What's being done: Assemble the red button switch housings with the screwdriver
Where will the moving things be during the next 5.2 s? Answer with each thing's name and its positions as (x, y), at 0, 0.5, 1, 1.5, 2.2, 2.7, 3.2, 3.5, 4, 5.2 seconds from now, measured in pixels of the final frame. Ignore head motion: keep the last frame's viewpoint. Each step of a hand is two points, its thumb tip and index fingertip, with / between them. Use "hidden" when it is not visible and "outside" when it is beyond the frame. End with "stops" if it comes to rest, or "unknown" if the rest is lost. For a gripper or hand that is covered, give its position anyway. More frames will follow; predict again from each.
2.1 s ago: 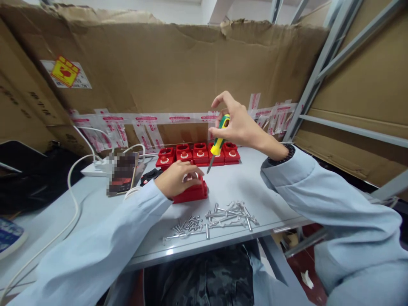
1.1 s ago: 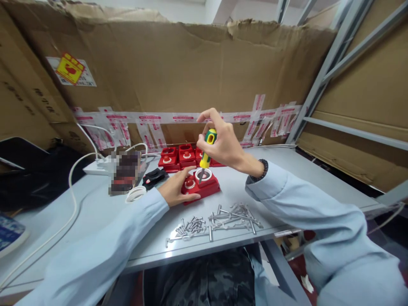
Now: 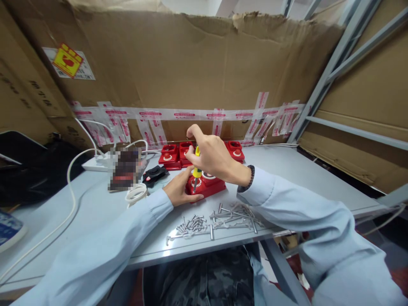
left hand: (203, 196)/(201, 169) (202, 196)/(201, 179) (199, 186)/(198, 166) (200, 174)/(191, 171) (199, 181)/(193, 164) (199, 179)/(194, 165) (199, 180)/(195, 174) (200, 180)/(196, 168) (199, 180)/(196, 174) (197, 180)/(192, 166)
right hand: (193, 147)/(188, 136) (182, 150)/(175, 153) (185, 167)/(167, 153) (179, 161)/(174, 150) (182, 161)/(186, 153) (190, 162)/(179, 153) (190, 169)/(181, 157) (193, 169)/(179, 152) (193, 169)/(182, 150) (188, 163)/(188, 146)

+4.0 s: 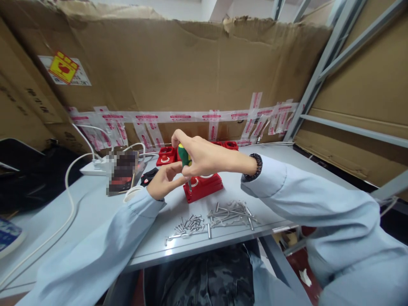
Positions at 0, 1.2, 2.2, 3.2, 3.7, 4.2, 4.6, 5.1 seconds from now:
green and yellow screwdriver: (187, 167) (188, 167) (187, 167) (188, 152) (186, 157) stops
left hand: (195, 179)/(192, 175) (193, 180)/(188, 166) (192, 192)/(191, 190) (185, 193)/(181, 184) (194, 196)/(187, 184) stops
right hand: (187, 169)/(176, 151) (183, 164)/(182, 148) (185, 165)/(177, 148) (183, 148)/(183, 131) (182, 153)/(181, 139) (179, 153)/(182, 139) (176, 153)/(178, 140) (173, 152)/(181, 142)

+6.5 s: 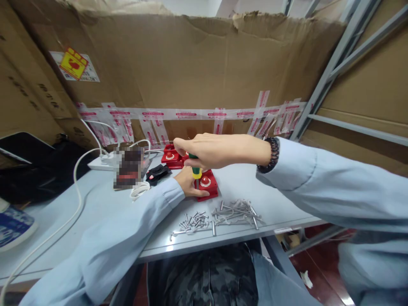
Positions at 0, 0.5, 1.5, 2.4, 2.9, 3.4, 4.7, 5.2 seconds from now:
green and yellow screwdriver: (196, 168) (198, 168) (198, 170) (204, 166) (208, 163) (206, 163) (207, 163) (209, 160)
left hand: (208, 194)/(213, 166) (201, 178)/(207, 165) (207, 181)/(211, 178) (208, 177)/(214, 171) (212, 173)/(216, 171) (212, 174)/(212, 172) stops
right hand: (188, 161)/(185, 157) (197, 162)/(190, 155) (194, 169)/(182, 157) (205, 163)/(189, 157) (203, 154)/(198, 149) (207, 160)/(199, 156) (202, 164)/(203, 152) (206, 160)/(204, 149)

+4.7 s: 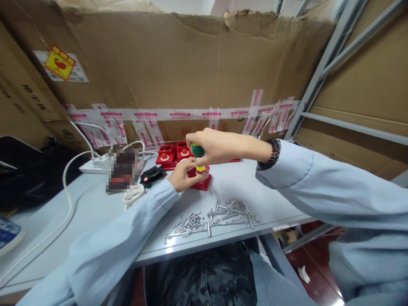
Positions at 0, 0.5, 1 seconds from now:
right hand: (194, 164)/(195, 152) (199, 160)/(196, 149) (198, 154)/(192, 144)

